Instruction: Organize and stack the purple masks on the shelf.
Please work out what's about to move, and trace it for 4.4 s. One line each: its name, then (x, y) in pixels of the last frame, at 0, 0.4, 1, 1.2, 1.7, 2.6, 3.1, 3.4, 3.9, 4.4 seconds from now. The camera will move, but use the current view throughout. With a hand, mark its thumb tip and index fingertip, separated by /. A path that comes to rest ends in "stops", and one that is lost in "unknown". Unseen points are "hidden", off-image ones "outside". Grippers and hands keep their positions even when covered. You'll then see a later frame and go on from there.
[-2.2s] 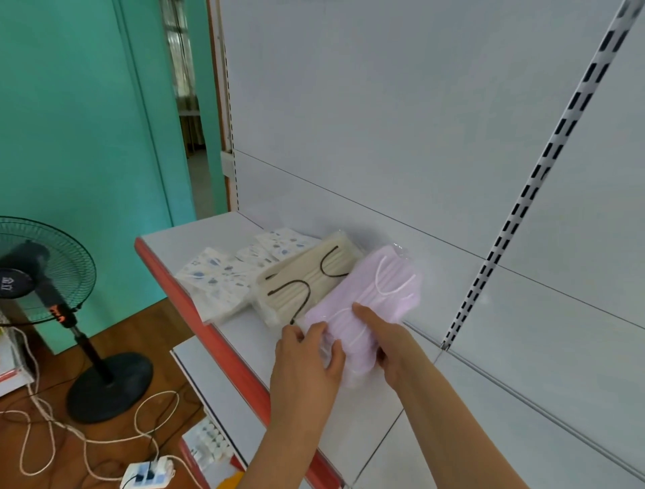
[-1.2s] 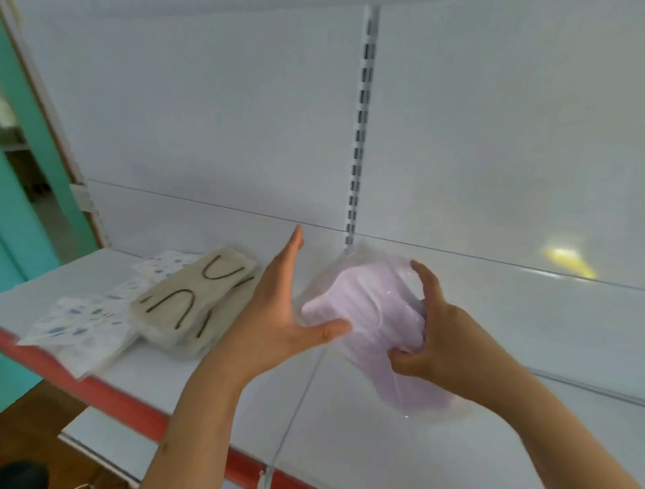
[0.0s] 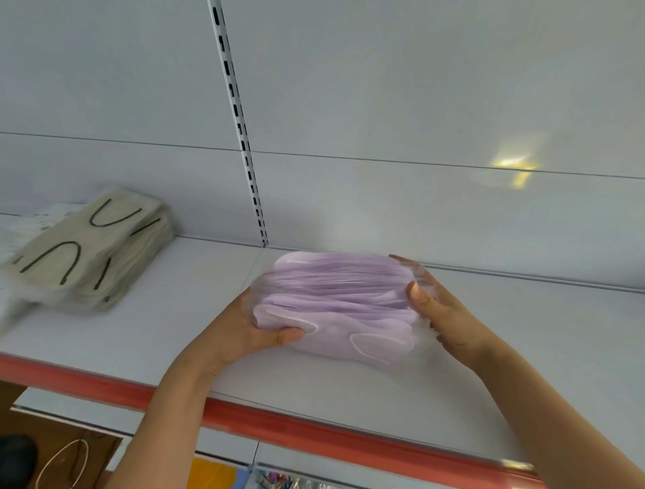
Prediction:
stack of purple masks: (338, 305) (364, 293) (397, 313) (400, 351) (598, 318) outside outside outside outside outside
left hand: (301, 337)/(298, 282) (324, 327)/(303, 260) (349, 336)/(338, 279) (349, 371)/(337, 279) (550, 344)/(526, 287) outside outside outside outside outside
right hand: (401, 286)/(386, 266) (429, 266)/(406, 259) (446, 349)/(469, 257) (452, 387)/(460, 276) (640, 344)/outside outside outside outside outside outside

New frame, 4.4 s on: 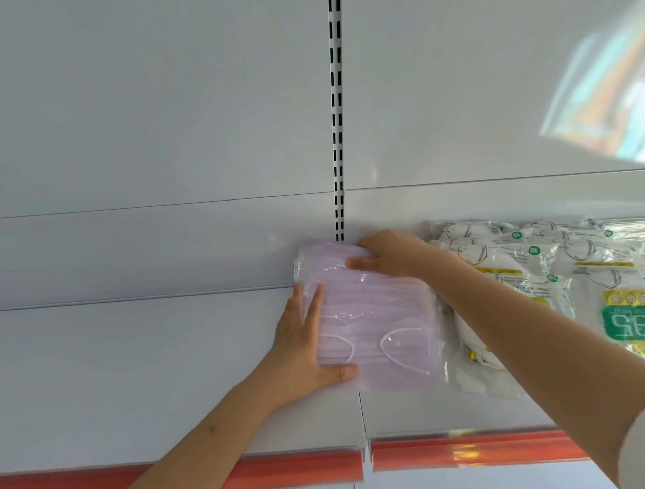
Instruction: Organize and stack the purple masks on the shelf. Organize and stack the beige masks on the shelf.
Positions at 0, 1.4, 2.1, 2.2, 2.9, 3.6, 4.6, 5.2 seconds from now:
stack of purple masks: (368, 318) (374, 323) (359, 306) stops
left hand: (359, 369)/(316, 281) (351, 279)/(336, 248) (346, 320)/(330, 264) (319, 307)/(296, 263) outside outside outside outside
right hand: (345, 264)/(371, 263) (367, 342)/(371, 273) (337, 240)/(343, 214) (297, 209)/(302, 188) outside outside outside outside

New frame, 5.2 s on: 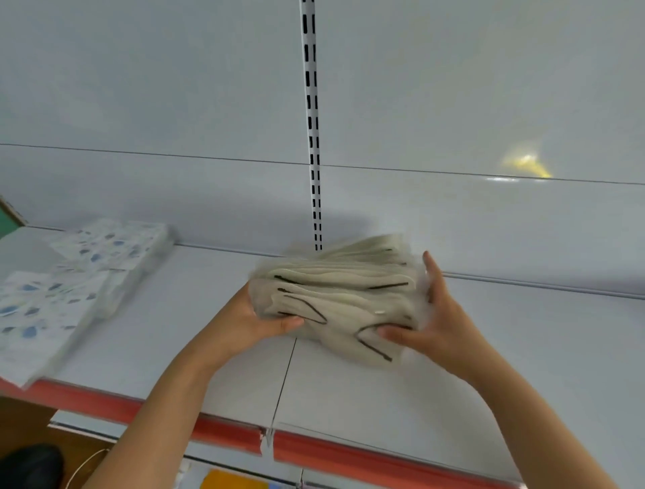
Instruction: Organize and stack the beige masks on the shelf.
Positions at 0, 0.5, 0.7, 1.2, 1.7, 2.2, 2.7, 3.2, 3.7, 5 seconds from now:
stack of beige masks: (341, 299) (404, 337) (418, 325) (431, 343) (439, 356) (436, 365) (452, 344) (525, 342) outside outside
left hand: (304, 325)/(304, 282) (350, 363)/(345, 296) (362, 356)/(351, 296) (381, 377)/(370, 319) (370, 389)/(377, 324) (389, 400)/(370, 321) (393, 382)/(377, 311) (471, 368)/(451, 300) (644, 321)/(592, 254) (641, 289)/(575, 266)
right hand: (377, 337)/(410, 253) (440, 381)/(459, 275) (451, 365)/(473, 275) (467, 380)/(493, 265) (502, 385)/(500, 273) (478, 411)/(469, 321) (495, 395)/(503, 305) (573, 377)/(572, 319) outside outside

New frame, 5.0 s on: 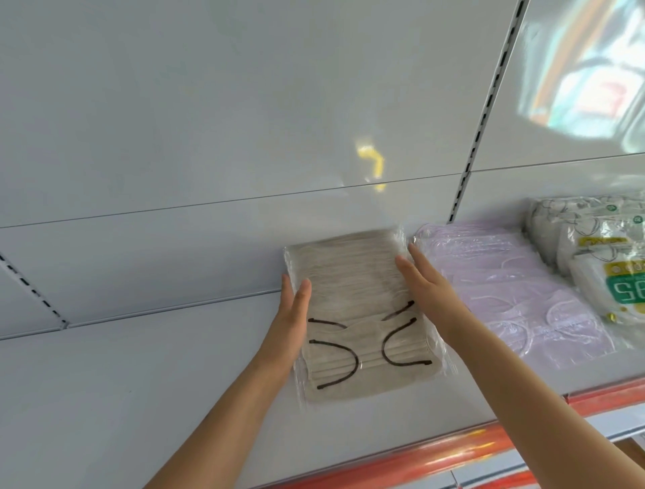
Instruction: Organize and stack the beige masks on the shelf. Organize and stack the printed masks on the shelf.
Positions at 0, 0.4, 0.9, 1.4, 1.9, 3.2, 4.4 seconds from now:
stack of beige masks: (358, 315) (358, 320) (358, 328) (318, 307) hidden hidden hidden
left hand: (305, 277)/(285, 267) (330, 306)/(290, 266) (343, 341)/(318, 288) (134, 349)/(106, 306) outside outside outside
right hand: (399, 254)/(409, 238) (357, 270)/(369, 230) (342, 296)/(349, 254) (81, 260)/(108, 219) outside outside outside

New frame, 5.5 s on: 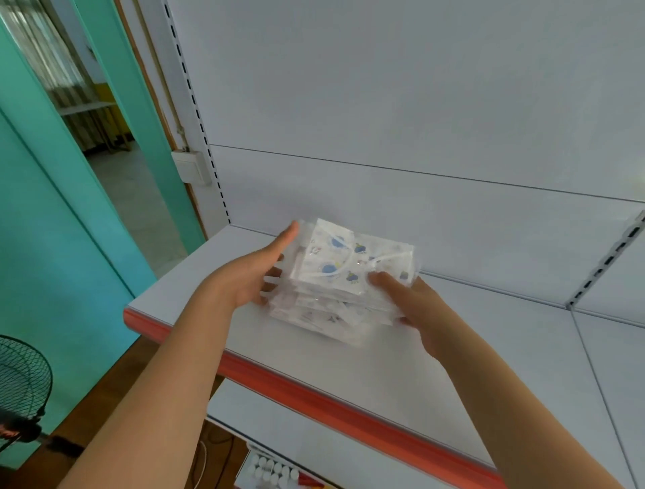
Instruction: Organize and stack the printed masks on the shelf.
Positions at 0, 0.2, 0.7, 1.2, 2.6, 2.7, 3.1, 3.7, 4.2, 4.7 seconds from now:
stack of white printed masks: (345, 280) (342, 287) (422, 284) (420, 329) (407, 344) (404, 344) (409, 341) (422, 341) (449, 350) (446, 351)
left hand: (297, 224)/(301, 261) (310, 230)/(329, 265) (365, 264)/(367, 249) (384, 252)/(396, 269) (403, 325)/(408, 274) (391, 365)/(397, 275) (394, 358)/(386, 282) (391, 351)/(403, 303) (416, 378)/(428, 319) (403, 376)/(426, 327)
right hand: (365, 271)/(370, 271) (356, 287)/(358, 274) (448, 323)/(458, 267) (443, 376)/(507, 268) (435, 372)/(422, 277) (436, 374)/(423, 287) (437, 373)/(424, 275) (466, 371)/(472, 282) (506, 397)/(510, 295) (507, 397)/(488, 312)

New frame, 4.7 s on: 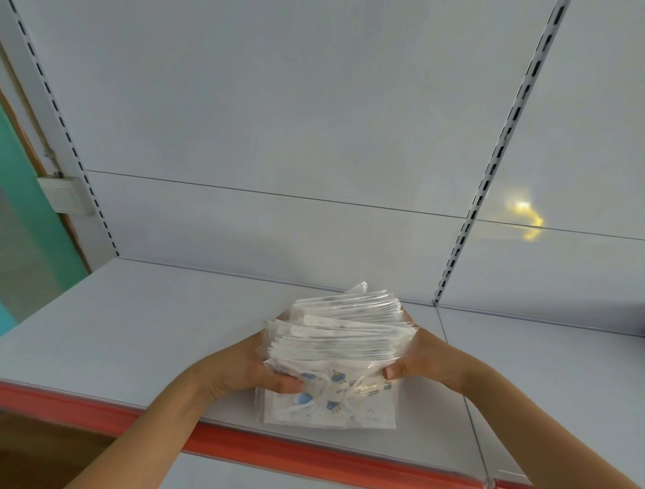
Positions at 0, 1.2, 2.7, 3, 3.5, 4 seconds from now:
stack of white printed masks: (336, 356) (361, 342) outside outside outside outside
left hand: (298, 387)/(318, 337) (323, 389)/(316, 291) (642, 358)/(591, 306) outside/(577, 300) outside/(640, 333) outside
right hand: (378, 385)/(370, 315) (394, 391)/(400, 303) outside outside outside/(640, 303) outside/(638, 326)

